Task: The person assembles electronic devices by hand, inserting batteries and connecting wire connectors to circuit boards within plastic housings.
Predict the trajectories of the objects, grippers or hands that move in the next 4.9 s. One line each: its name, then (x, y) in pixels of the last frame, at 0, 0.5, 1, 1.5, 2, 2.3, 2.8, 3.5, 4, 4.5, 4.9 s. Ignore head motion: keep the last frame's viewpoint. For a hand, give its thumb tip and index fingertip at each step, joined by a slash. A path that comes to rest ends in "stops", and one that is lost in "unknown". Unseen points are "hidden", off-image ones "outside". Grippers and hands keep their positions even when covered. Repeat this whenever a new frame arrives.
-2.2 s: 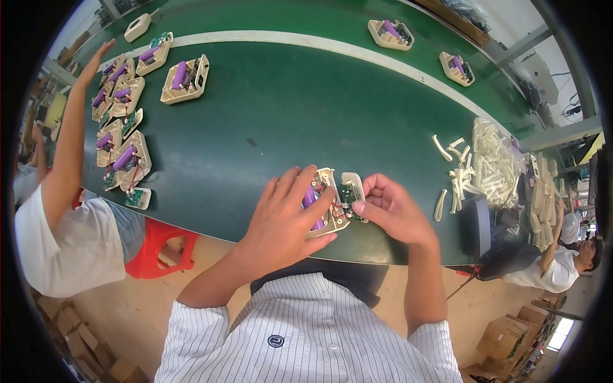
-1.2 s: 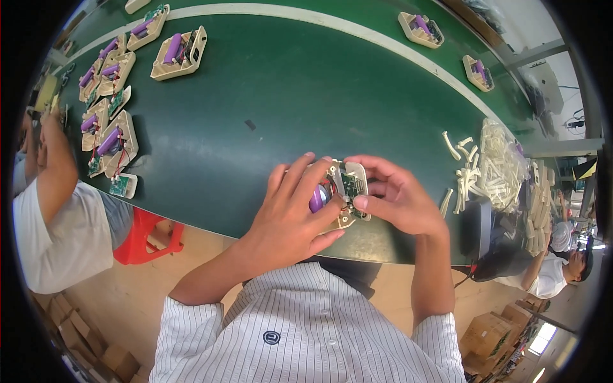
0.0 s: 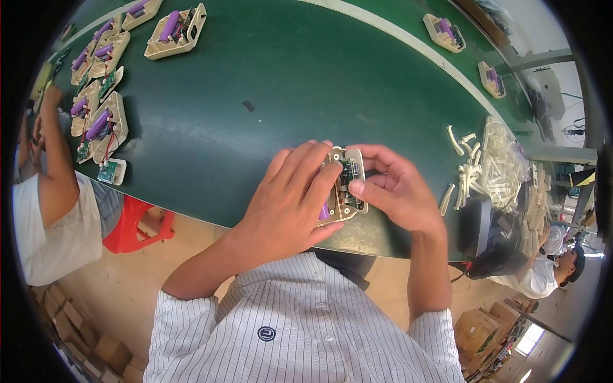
cream plastic housing with purple battery: (331, 186) (332, 187) (333, 186) (332, 188) (324, 184) (319, 187) (331, 185) (329, 183) (332, 180) (339, 188) (337, 191)
cream end panel with green circuit board: (353, 180) (353, 183) (354, 183) (349, 184) (343, 179) (336, 184) (349, 199) (345, 197) (349, 191) (354, 200) (351, 201)
cream loop strap: (454, 141) (454, 141) (454, 141) (454, 141) (454, 141) (454, 141) (415, 151) (385, 199) (398, 176) (384, 169) (385, 171)
left hand: (332, 223)/(343, 164) (334, 225)/(343, 157) (335, 225)/(342, 155) (334, 226)/(341, 157) (323, 217)/(335, 158) (314, 219)/(321, 145) (331, 248)/(364, 159) (328, 236)/(356, 203) (339, 239)/(357, 204) (340, 229)/(363, 174) (337, 227)/(365, 175)
right hand: (349, 184)/(347, 152) (349, 193)/(348, 161) (351, 189)/(355, 170) (345, 190)/(352, 170) (339, 186)/(356, 158) (379, 161)/(391, 142) (421, 154)/(425, 149) (363, 197)/(369, 183) (395, 183)/(381, 172) (376, 174)/(374, 166) (374, 180)/(373, 170)

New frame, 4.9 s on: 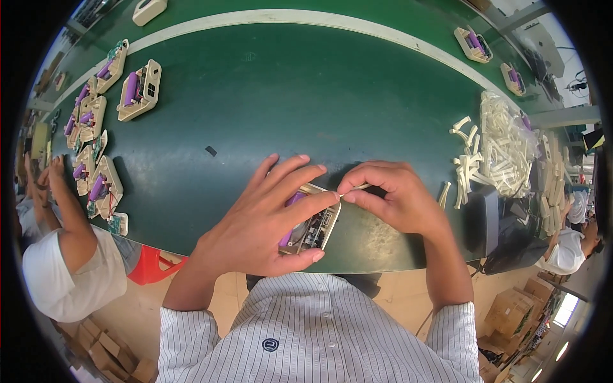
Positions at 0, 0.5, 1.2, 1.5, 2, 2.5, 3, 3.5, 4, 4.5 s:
cream plastic housing with purple battery: (306, 219) (312, 222) (303, 229) (313, 222) (305, 231) (308, 224) (306, 224) (297, 233) (299, 225) (298, 224)
cream end panel with green circuit board: (322, 227) (326, 230) (317, 238) (326, 229) (318, 239) (320, 230) (318, 231) (310, 242) (313, 236) (312, 233)
cream loop strap: (357, 189) (360, 184) (364, 178) (365, 175) (357, 173) (361, 174) (354, 171) (354, 178) hidden hidden
left hand: (314, 253)/(332, 199) (314, 254)/(333, 205) (324, 241)/(339, 199) (333, 234)/(344, 194) (318, 248)/(333, 202) (318, 253)/(333, 202) (312, 252)/(330, 200) (310, 266)/(320, 170) (309, 261)/(332, 201) (304, 258)/(330, 209)
right hand: (348, 199)/(345, 189) (346, 199)/(343, 191) (356, 199)/(350, 188) (360, 190)/(360, 173) (352, 168)/(358, 151) (343, 190)/(349, 156) (340, 190)/(347, 156) (367, 178)/(376, 155) (341, 191)/(342, 189) (340, 198)/(345, 196)

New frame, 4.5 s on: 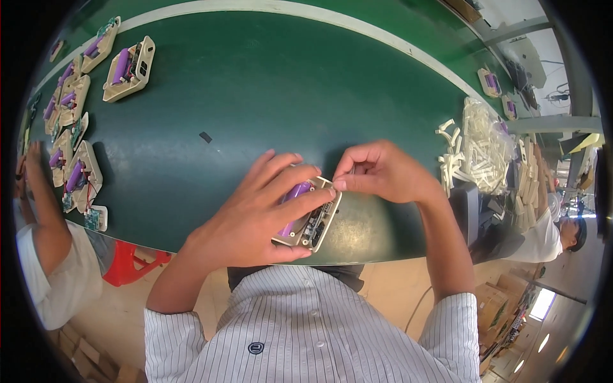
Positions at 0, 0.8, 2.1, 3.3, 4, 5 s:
cream plastic housing with purple battery: (306, 213) (315, 221) (412, 150) (438, 21) stops
cream end panel with green circuit board: (321, 221) (333, 221) (449, 166) (459, 29) stops
cream loop strap: hidden (341, 158) (396, 94) hidden hidden hidden
cream plastic housing with purple battery: (128, 70) (128, 70) (128, 70) (128, 70) (279, 181) (304, 202)
cream end panel with green circuit board: (145, 61) (145, 61) (145, 61) (145, 61) (301, 174) (325, 202)
cream loop strap: (430, 195) (430, 195) (430, 195) (430, 195) (430, 181) (358, 200)
left hand: (299, 251)/(330, 199) (317, 253)/(322, 177) (332, 191)/(364, 70) (157, 24)/(143, 29) (277, 219)/(262, 126) (305, 235)/(317, 174)
right hand: (337, 190)/(340, 189) (338, 209)/(340, 207) (373, 231)/(380, 223) (380, 221)/(380, 221) (432, 187)/(438, 172) (328, 192)/(334, 198)

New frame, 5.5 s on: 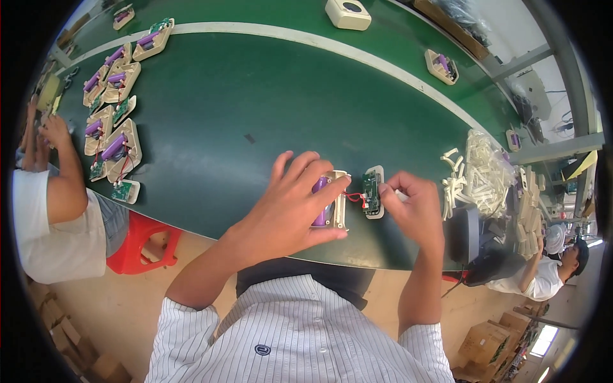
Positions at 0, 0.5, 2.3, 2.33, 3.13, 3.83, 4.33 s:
cream plastic housing with purple battery: (326, 201) (340, 199) (341, 200) (341, 198) (330, 206) (323, 207) (314, 194)
cream end panel with green circuit board: (373, 192) (367, 206) (395, 192) (395, 190) (378, 201) (368, 197) (370, 192)
left hand: (334, 237)/(347, 181) (347, 213)/(352, 199) (361, 183)/(365, 178) (359, 183)/(363, 178) (355, 196)/(348, 192) (338, 195)/(348, 180) (313, 230)/(327, 180)
right hand: (382, 188)/(387, 193) (374, 200)/(370, 192) (404, 189)/(389, 175) (404, 189)/(389, 175) (384, 203)/(372, 183) (373, 196)/(367, 169) (375, 191)/(367, 164)

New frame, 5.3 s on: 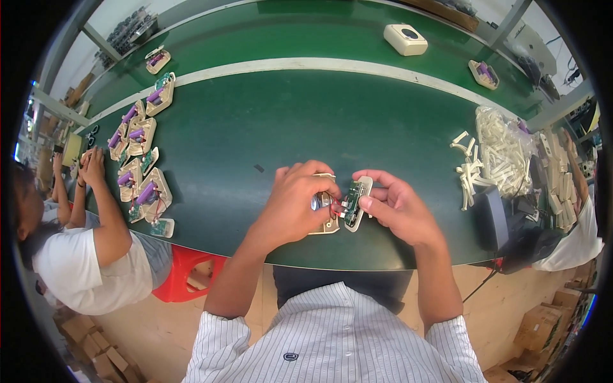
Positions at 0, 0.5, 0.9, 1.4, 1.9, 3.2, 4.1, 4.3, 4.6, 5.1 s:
cream plastic housing with purple battery: (318, 205) (316, 203) (319, 205) (317, 208) (311, 214) (315, 205) (297, 211) (301, 208) (318, 210) (300, 208)
cream end panel with green circuit board: (356, 203) (353, 200) (353, 198) (357, 195) (360, 190) (356, 192) (328, 209) (329, 209) (348, 208) (333, 212)
left hand: (334, 215)/(336, 195) (330, 222)/(335, 197) (328, 211)/(330, 199) (324, 211)/(331, 190) (331, 205)/(328, 199) (329, 217)/(325, 193) (298, 242)/(309, 213) (295, 239)/(309, 215) (309, 235)/(323, 212) (287, 236)/(310, 211)
right hand: (359, 200)/(353, 178) (357, 196)/(351, 175) (354, 196)/(350, 175) (358, 191)/(353, 171) (360, 185)/(355, 163) (354, 186)/(353, 170) (325, 206)/(321, 188) (328, 207)/(323, 190) (346, 206)/(343, 186) (330, 210)/(330, 191)

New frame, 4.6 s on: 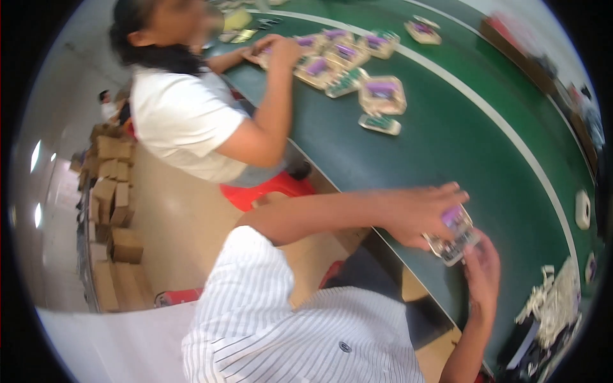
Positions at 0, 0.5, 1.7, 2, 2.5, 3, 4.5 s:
cream plastic housing with purple battery: (448, 233) (437, 221) stops
cream end panel with green circuit board: (461, 248) (451, 243) (446, 242) (452, 244) (457, 235) (454, 239) (460, 238)
left hand: (426, 246)/(451, 238) (410, 235)/(443, 229) (410, 242)/(429, 233) (416, 248)/(437, 235) (420, 252)/(438, 232) (419, 251)/(444, 228) (437, 241)/(439, 230)
right hand: (464, 245)/(467, 230) (455, 240)/(458, 226) (449, 239)/(458, 225) (457, 238)/(463, 226) (462, 229)/(465, 221) (460, 233)/(463, 224) (466, 235)/(471, 218)

